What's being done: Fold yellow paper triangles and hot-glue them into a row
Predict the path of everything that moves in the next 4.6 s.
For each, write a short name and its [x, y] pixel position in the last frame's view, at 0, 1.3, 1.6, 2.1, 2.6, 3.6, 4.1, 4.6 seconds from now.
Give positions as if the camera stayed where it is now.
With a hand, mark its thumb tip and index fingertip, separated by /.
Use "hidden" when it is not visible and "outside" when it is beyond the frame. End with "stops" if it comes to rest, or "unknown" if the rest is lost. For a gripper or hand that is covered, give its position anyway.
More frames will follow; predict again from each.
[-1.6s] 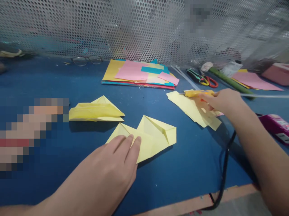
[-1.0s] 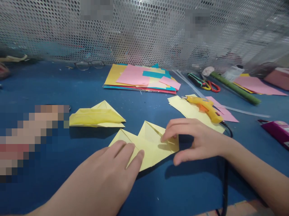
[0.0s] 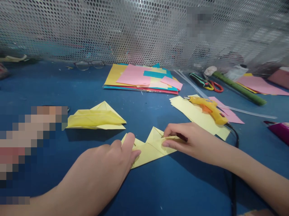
row of joined yellow paper triangles: [144, 152] [143, 154] [143, 150] [144, 149] [145, 150] [142, 152] [144, 146] [143, 143]
left hand: [125, 147]/[124, 152] [111, 166]/[131, 162] [125, 173]/[147, 159] [121, 177]/[144, 156] [123, 177]/[144, 158] unknown
right hand: [162, 142]/[168, 143] [163, 147]/[163, 142] [164, 149]/[150, 151] [164, 150]/[148, 150] [172, 145]/[148, 148] [170, 141]/[152, 148] [161, 157]/[148, 120] [164, 150]/[150, 122]

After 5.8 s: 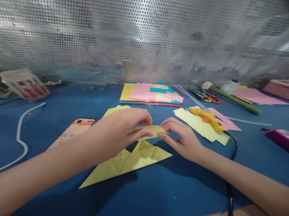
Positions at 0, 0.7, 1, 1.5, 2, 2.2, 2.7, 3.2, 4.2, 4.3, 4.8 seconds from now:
row of joined yellow paper triangles: [130, 161] [146, 156] [147, 157] [137, 139] [118, 156] [123, 160] [123, 161] [116, 142] [128, 152] [128, 151] [123, 148]
folded yellow paper triangle: [151, 131] [163, 122] [157, 128] [162, 125] [159, 141] [158, 147] [157, 148] [159, 148] [159, 146] [160, 146] [162, 151]
left hand: [151, 128]/[143, 128] [141, 168]/[147, 152] [143, 167]/[149, 155] [148, 135]/[137, 138] [144, 138]/[143, 144] [141, 144]/[149, 148] [145, 147]/[152, 146] [149, 153]/[151, 148] [154, 181]/[148, 159] [154, 175]/[151, 153] [158, 168]/[154, 152]
right hand: [160, 133]/[163, 137] [179, 122]/[171, 111] [166, 134]/[161, 131] [170, 130]/[166, 131] [169, 148]/[164, 151] [164, 145]/[166, 149] [162, 142]/[157, 142] [164, 142]/[155, 146] [157, 147]/[161, 143] [156, 147]/[162, 144] [174, 160]/[171, 161]

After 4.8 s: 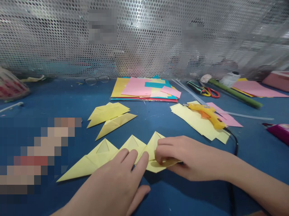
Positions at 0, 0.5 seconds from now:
left hand: [150, 178]/[147, 157] [141, 176]/[149, 158]
right hand: [169, 167]/[166, 169] [165, 182]/[165, 169]

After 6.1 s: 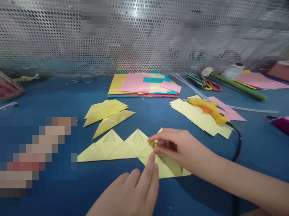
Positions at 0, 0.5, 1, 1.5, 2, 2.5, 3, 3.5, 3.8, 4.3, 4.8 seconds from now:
yellow hot glue gun: [210, 107] [209, 108] [203, 103] [182, 98] [168, 120] [166, 131] [166, 131] [174, 123] [181, 119] [190, 118] [186, 122]
right hand: [156, 147]/[148, 145] [196, 104]/[210, 111] [201, 102]/[208, 109] [184, 115]/[186, 110] [172, 127]/[179, 126] [173, 130]/[173, 128] [173, 130]/[175, 128] [180, 124]/[186, 125] [186, 120]/[193, 123] [193, 119]/[201, 120] [189, 120]/[195, 122]

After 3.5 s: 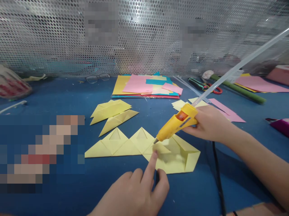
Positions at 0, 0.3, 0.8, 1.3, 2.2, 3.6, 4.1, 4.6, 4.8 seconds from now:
yellow hot glue gun: [178, 121] [184, 118] [193, 117] [188, 120] [175, 128] stops
left hand: [148, 183]/[157, 174] [149, 183]/[157, 175] [149, 184]/[157, 175] [148, 183]/[158, 175] [147, 183]/[159, 173] [143, 185]/[159, 175] [147, 186]/[159, 176] [146, 188]/[160, 174] [146, 189]/[167, 172]
right hand: [182, 123]/[188, 124] [188, 119]/[195, 122] [195, 118]/[202, 119] [191, 119]/[197, 121] [179, 124]/[180, 124] [180, 124]/[181, 126] [179, 124]/[179, 127] [179, 125]/[178, 126] [178, 124]/[176, 125]

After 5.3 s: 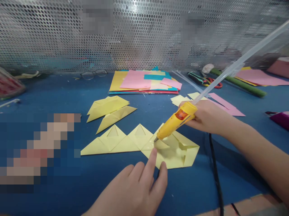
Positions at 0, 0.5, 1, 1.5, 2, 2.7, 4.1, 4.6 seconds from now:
left hand: [142, 184]/[163, 165] [146, 183]/[164, 165] [150, 189]/[163, 166] [145, 184]/[164, 166] [146, 184]/[163, 166] [148, 184]/[164, 167] [150, 181]/[164, 167] [150, 182]/[164, 166]
right hand: [180, 118]/[180, 119] [178, 119]/[178, 119] [179, 119]/[180, 121] [180, 117]/[181, 119] [185, 115]/[188, 117] [186, 116]/[188, 118] [189, 115]/[188, 117] [187, 115]/[185, 117]

